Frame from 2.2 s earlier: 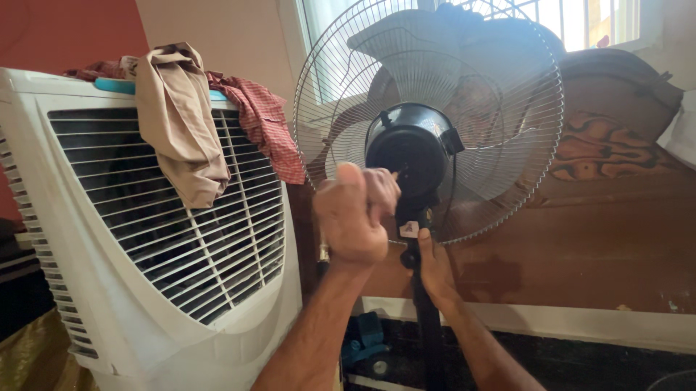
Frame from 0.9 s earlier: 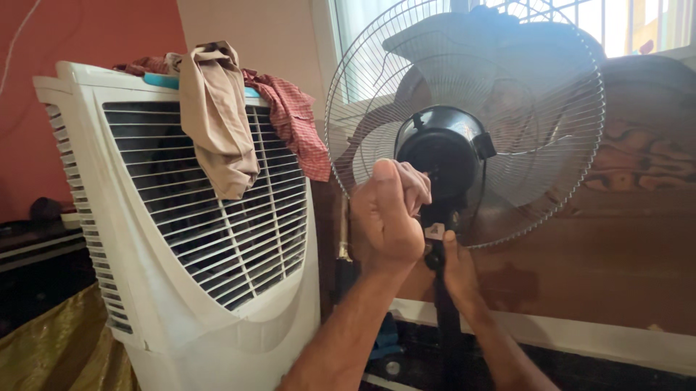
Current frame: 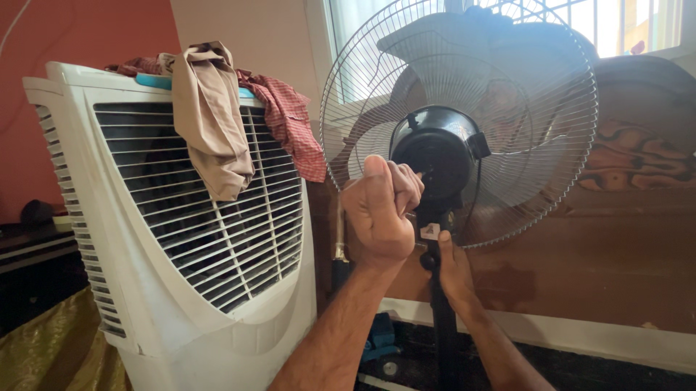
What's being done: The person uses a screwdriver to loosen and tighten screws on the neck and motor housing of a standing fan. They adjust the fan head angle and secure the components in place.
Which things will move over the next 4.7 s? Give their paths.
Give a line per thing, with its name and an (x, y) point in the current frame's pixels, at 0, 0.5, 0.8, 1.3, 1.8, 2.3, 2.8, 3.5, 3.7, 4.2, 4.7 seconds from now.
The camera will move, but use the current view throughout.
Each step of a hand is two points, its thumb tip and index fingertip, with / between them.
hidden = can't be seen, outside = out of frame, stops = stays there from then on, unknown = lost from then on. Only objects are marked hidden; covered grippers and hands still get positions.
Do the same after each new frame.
blue-handled screwdriver: (419, 176) (418, 176) (405, 185) (383, 201) (420, 174) hidden hidden hidden hidden hidden hidden
left hand: (372, 162)/(395, 208) (372, 158)/(396, 206) (402, 168)/(410, 208) (400, 166)/(416, 197) (412, 143)/(434, 115) (426, 157)/(432, 205) (400, 146)/(406, 199) (429, 149)/(430, 194) (405, 157)/(418, 202) (409, 146)/(413, 195) (409, 163)/(419, 204)

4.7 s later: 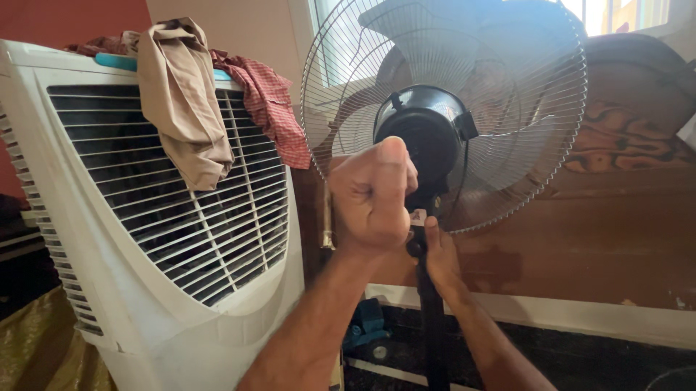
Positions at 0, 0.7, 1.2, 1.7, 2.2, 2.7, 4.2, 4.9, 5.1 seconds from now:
blue-handled screwdriver: hidden (401, 160) (394, 164) (394, 161) (374, 191) (371, 192) hidden (322, 217) (337, 225)
left hand: (392, 144)/(404, 189) (381, 138)/(387, 188) (367, 146)/(380, 193) (368, 138)/(381, 187) (401, 147)/(393, 197) (398, 144)/(402, 192) (413, 175)/(416, 211) (285, 192)/(279, 181) (299, 206)/(295, 193)

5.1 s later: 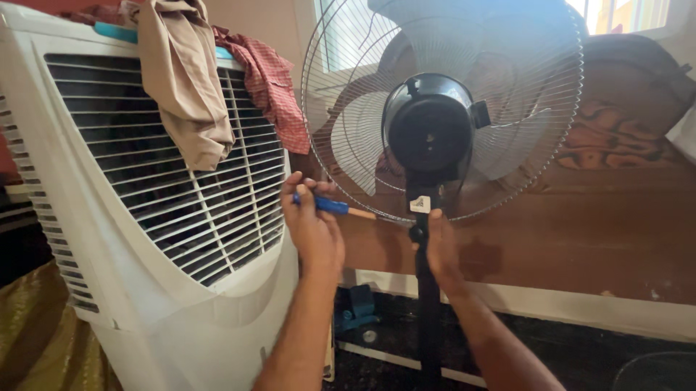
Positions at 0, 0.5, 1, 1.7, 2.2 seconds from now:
blue-handled screwdriver: (340, 209) (384, 226) (439, 237) (443, 217) (442, 213)
left hand: (303, 188)/(299, 174) (339, 219)/(342, 210) (370, 220)/(380, 207) (445, 268)/(434, 244) (445, 263)/(436, 243)
right hand: (436, 211)/(417, 218) (422, 247)/(432, 223) (476, 208)/(450, 213) (420, 222)/(447, 195) (410, 222)/(448, 190)

